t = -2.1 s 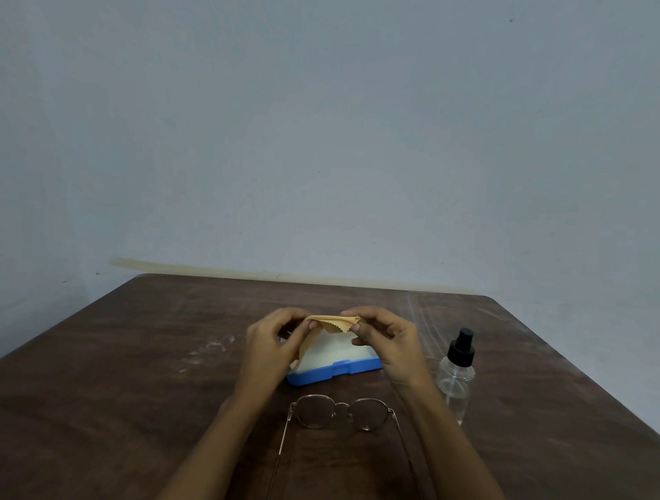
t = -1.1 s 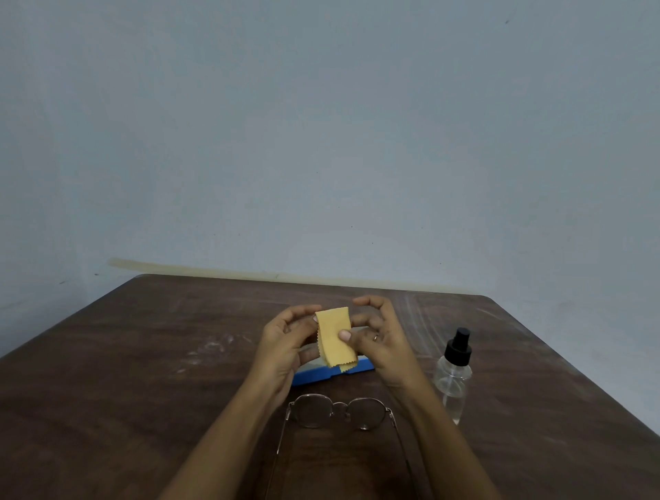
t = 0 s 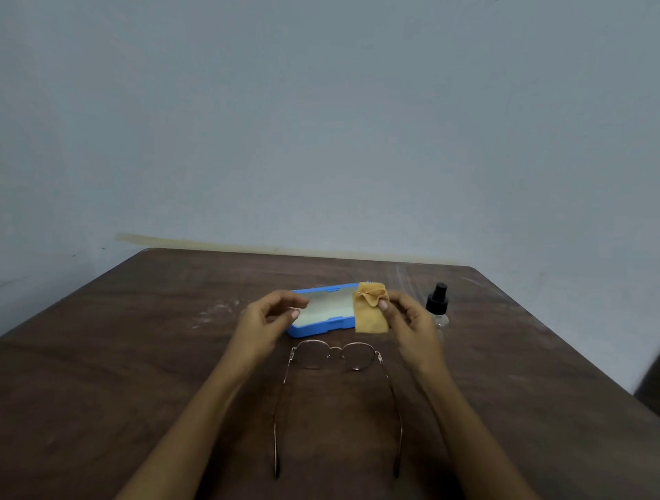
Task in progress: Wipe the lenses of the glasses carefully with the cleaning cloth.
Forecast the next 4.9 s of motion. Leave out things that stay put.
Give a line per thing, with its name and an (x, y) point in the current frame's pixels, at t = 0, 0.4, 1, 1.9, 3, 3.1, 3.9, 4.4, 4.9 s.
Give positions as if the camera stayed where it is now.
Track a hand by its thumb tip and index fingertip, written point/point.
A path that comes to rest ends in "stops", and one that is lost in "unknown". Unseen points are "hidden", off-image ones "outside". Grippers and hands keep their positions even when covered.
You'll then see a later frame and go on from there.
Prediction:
yellow cleaning cloth: (371, 308) (380, 328) (380, 329) (401, 289) (308, 354) (308, 342) stops
metal-framed glasses: (335, 357) (335, 357) (335, 353) (321, 353) (340, 343) (336, 338) stops
left hand: (294, 315)/(307, 304) (286, 365)/(301, 338) (292, 360)/(301, 352) (284, 339)/(279, 346) (299, 338)/(295, 343) (297, 335)/(292, 342) (291, 336)/(287, 348) stops
right hand: (380, 303)/(371, 297) (386, 317)/(379, 316) (386, 321)/(379, 319) (417, 292)/(410, 282) (309, 350)/(307, 337) (300, 357)/(304, 347) (312, 365)/(303, 356) (310, 347)/(307, 338) (300, 356)/(296, 336)

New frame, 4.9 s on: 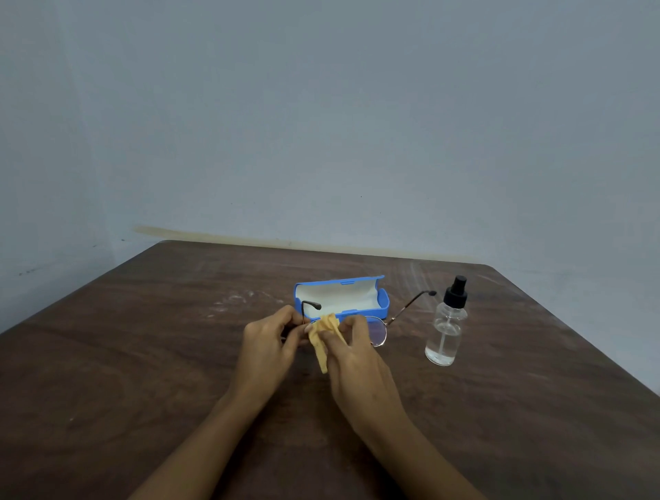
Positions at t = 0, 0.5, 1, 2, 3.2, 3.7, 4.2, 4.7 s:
yellow cleaning cloth: (324, 335) (322, 329) (325, 333) (324, 333) (357, 326) (358, 317) (356, 328) (355, 331)
metal-framed glasses: (350, 329) (344, 326) (346, 328) (352, 335) (338, 332) (338, 332) (330, 329) (332, 332)
left hand: (306, 323)/(306, 333) (305, 324)/(305, 333) (305, 324)/(304, 334) (302, 326)/(305, 339) (286, 324)/(290, 333) (287, 324)/(291, 334) (274, 323)/(284, 329) (276, 323)/(285, 330)
right hand: (317, 345)/(312, 326) (328, 350)/(316, 328) (335, 348)/(322, 333) (329, 349)/(318, 333) (358, 344)/(358, 332) (359, 329)/(369, 331) (359, 369)/(358, 345) (352, 376)/(349, 343)

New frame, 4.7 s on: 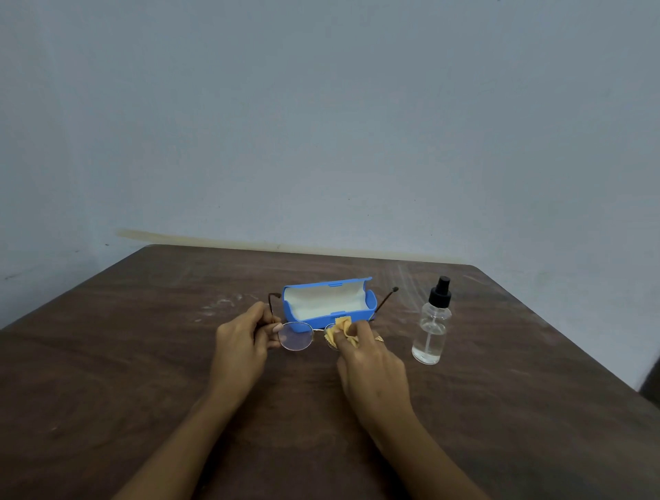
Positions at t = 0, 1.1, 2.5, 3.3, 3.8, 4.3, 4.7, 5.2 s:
yellow cleaning cloth: (343, 331) (337, 340) (348, 320) (347, 331) (341, 331) (381, 307) (334, 309) (311, 320)
metal-framed glasses: (320, 333) (320, 336) (329, 339) (321, 330) (320, 330) (328, 323) (333, 321) (337, 313)
left hand: (265, 325)/(274, 332) (262, 328)/(271, 333) (276, 328)/(286, 336) (264, 327)/(272, 333) (273, 317)/(273, 323) (283, 317)/(287, 319) (292, 322)/(296, 329) (294, 322)/(303, 325)
right hand: (340, 376)/(337, 344) (334, 366)/(335, 347) (352, 328)/(353, 327) (347, 371)/(345, 342) (339, 352)/(338, 342) (380, 308)/(371, 298) (344, 324)/(340, 297) (317, 331)/(312, 311)

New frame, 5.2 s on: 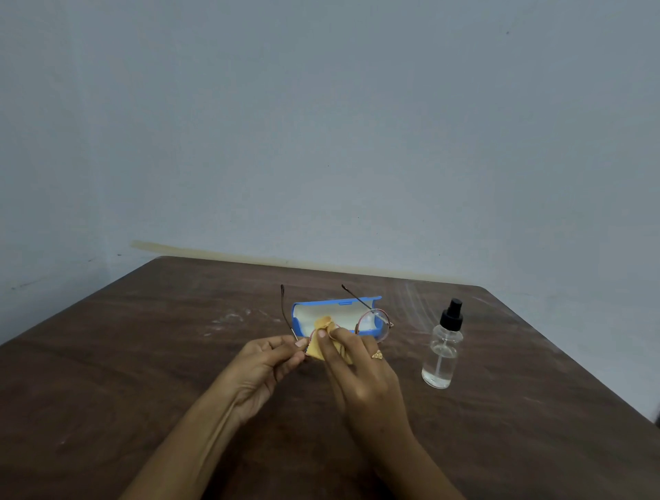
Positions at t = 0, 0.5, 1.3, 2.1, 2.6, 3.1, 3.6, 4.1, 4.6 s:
yellow cleaning cloth: (323, 339) (337, 341) (338, 346) (356, 343) (373, 335) (367, 348) stops
metal-framed glasses: (349, 333) (350, 336) (351, 341) (344, 345) (342, 341) (340, 342) (343, 345) (338, 340) (344, 351)
left hand: (305, 341)/(314, 344) (307, 342)/(315, 341) (308, 345)/(315, 346) (301, 345)/(308, 343) (297, 345)/(304, 341) (294, 344)/(302, 343) (299, 347)/(306, 345) (293, 344)/(300, 343) (297, 348)/(306, 347)
right hand: (329, 351)/(325, 331) (353, 344)/(341, 333) (359, 345)/(343, 332) (370, 349)/(361, 321) (382, 346)/(374, 317) (369, 359)/(364, 338) (368, 352)/(364, 328) (367, 357)/(363, 338) (366, 352)/(363, 331)

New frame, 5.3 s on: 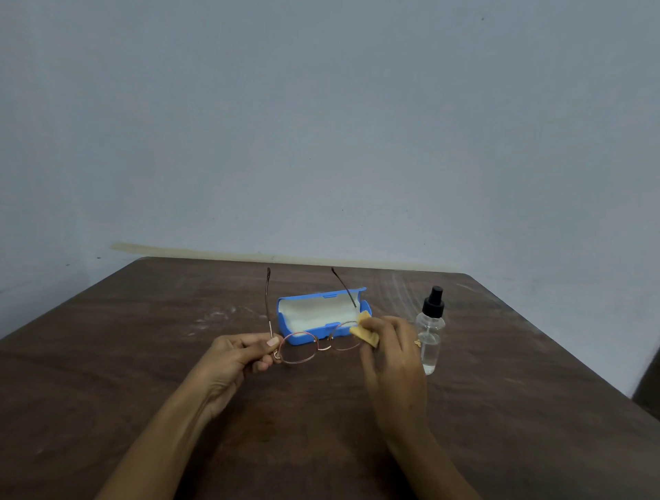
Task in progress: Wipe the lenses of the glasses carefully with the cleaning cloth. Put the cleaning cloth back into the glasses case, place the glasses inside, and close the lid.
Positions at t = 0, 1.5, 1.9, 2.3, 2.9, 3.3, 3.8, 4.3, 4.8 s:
yellow cleaning cloth: (364, 330) (410, 378) (415, 383) (414, 370) (424, 401) (448, 411) stops
metal-framed glasses: (324, 341) (326, 350) (326, 351) (326, 353) (333, 360) (335, 363) (330, 358) (328, 362) (329, 364)
left hand: (276, 343)/(285, 341) (277, 340)/(287, 329) (278, 340)/(288, 329) (279, 340)/(287, 327) (286, 346)/(295, 334) (287, 347)/(297, 338) (283, 344)/(294, 336) stops
right hand: (365, 338)/(362, 319) (408, 369)/(403, 371) (417, 366)/(410, 364) (425, 368)/(420, 352) (429, 394)/(428, 380) (399, 343)/(396, 329) (376, 336)/(371, 325) (373, 349)/(363, 327) (373, 360)/(347, 342)

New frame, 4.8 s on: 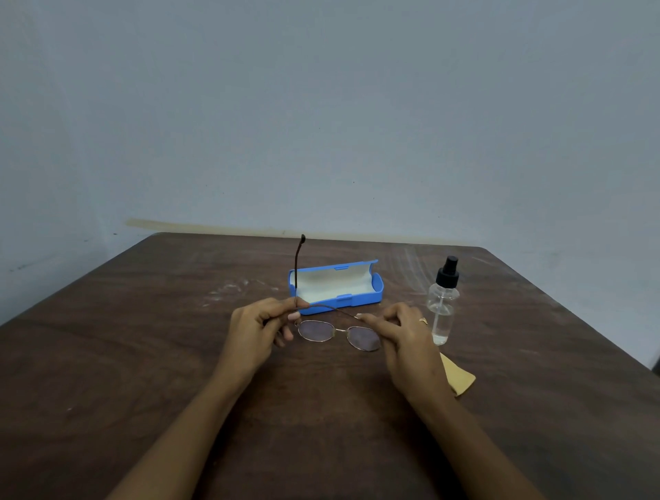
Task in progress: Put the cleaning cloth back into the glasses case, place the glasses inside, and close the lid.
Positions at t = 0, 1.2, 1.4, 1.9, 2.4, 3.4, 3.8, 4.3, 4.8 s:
metal-framed glasses: (340, 332) (340, 336) (340, 336) (338, 335) (335, 318) (334, 329) (335, 328) (334, 337) (334, 343)
left hand: (287, 313)/(307, 300) (299, 318)/(316, 303) (303, 320)/(318, 308) (298, 321)/(303, 316) (295, 320)/(296, 308) (295, 330)/(287, 300) (296, 328)/(286, 300) (295, 342)/(287, 329) (295, 347)/(289, 337)
right hand: (385, 328)/(359, 312) (381, 334)/(362, 327) (380, 331)/(362, 330) (379, 332)/(366, 326) (374, 324)/(375, 318) (375, 331)/(380, 321) (373, 333)/(380, 318) (376, 336)/(378, 325) (377, 342)/(377, 332)

